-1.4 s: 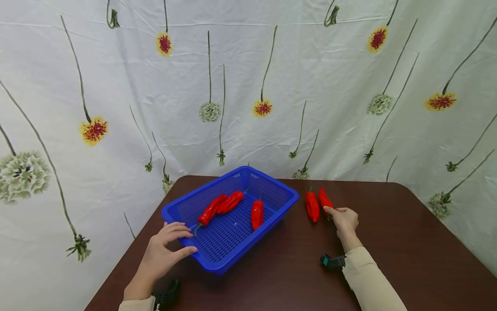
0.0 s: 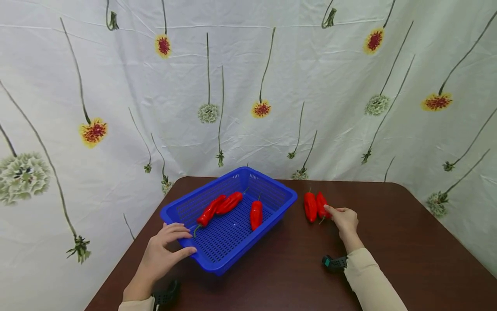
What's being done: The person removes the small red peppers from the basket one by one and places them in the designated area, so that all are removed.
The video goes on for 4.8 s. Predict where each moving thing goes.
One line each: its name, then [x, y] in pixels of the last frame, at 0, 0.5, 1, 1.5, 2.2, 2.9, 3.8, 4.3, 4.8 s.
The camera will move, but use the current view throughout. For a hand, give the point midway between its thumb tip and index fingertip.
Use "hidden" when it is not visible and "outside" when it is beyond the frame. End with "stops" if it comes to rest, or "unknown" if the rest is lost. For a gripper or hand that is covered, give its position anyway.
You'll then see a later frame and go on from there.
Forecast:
right hand: [319, 209] [319, 202] [301, 197] [285, 192] [264, 180] [253, 186] [246, 188] [247, 188] [244, 192]

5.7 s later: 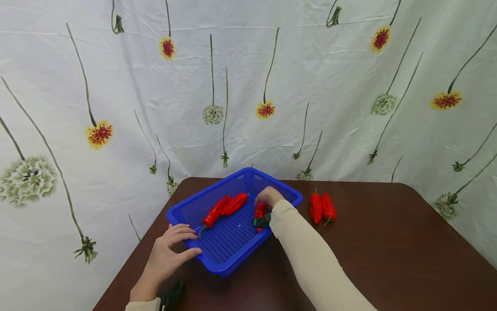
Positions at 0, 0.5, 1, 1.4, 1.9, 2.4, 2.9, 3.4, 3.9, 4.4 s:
small red pepper: [259, 214] [259, 215] [258, 215] [256, 217] [251, 216] [246, 212] [244, 205] [243, 204] [246, 201] [254, 198]
right hand: [249, 201] [247, 206] [246, 208] [244, 208] [239, 203] [236, 197] [229, 193] [228, 191] [231, 187] [239, 184]

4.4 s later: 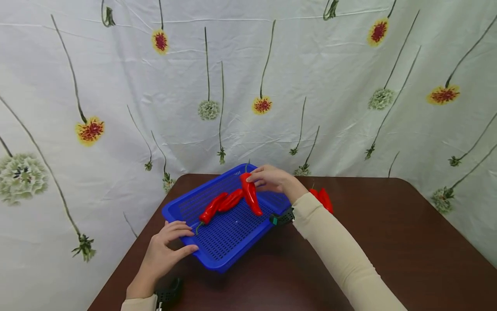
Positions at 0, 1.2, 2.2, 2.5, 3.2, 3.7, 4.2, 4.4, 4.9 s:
small red pepper: [250, 194] [277, 192] [291, 194] [294, 194] [306, 194] [315, 194] [321, 196] [322, 196] [327, 196]
right hand: [236, 181] [264, 177] [279, 178] [283, 176] [294, 176] [302, 178] [308, 182] [309, 182] [316, 181]

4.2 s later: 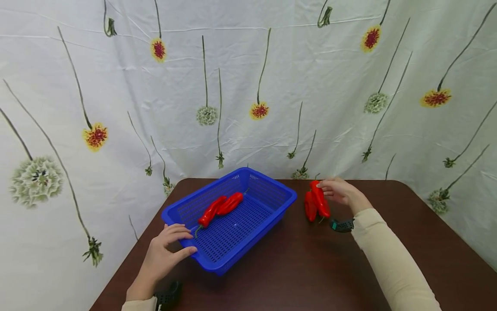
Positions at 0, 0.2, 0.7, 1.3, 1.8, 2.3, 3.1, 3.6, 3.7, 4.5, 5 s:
small red pepper: [319, 199] [321, 200] [326, 200] [329, 201] [333, 203] [336, 206] stops
right hand: [306, 185] [308, 186] [315, 185] [316, 187] [321, 190] [324, 193] [326, 197] [326, 198] stops

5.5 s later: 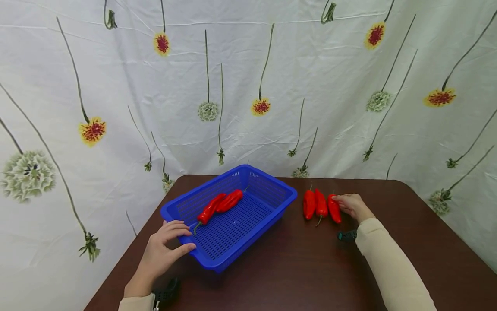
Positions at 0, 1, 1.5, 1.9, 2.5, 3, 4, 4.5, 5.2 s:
right hand: [324, 197] [326, 192] [318, 181] [305, 176] [290, 172] [275, 169] [256, 169] [245, 174] [239, 178]

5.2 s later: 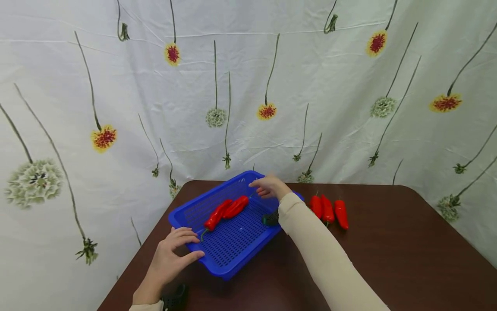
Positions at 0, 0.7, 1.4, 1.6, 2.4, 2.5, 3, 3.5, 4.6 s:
small red pepper: [236, 207] [236, 207] [236, 207] [236, 207] [235, 209] [235, 210] [231, 211] [230, 210] [227, 203]
right hand: [244, 184] [239, 188] [236, 187] [234, 190] [227, 201] [227, 201] [227, 198] [225, 197] [223, 191]

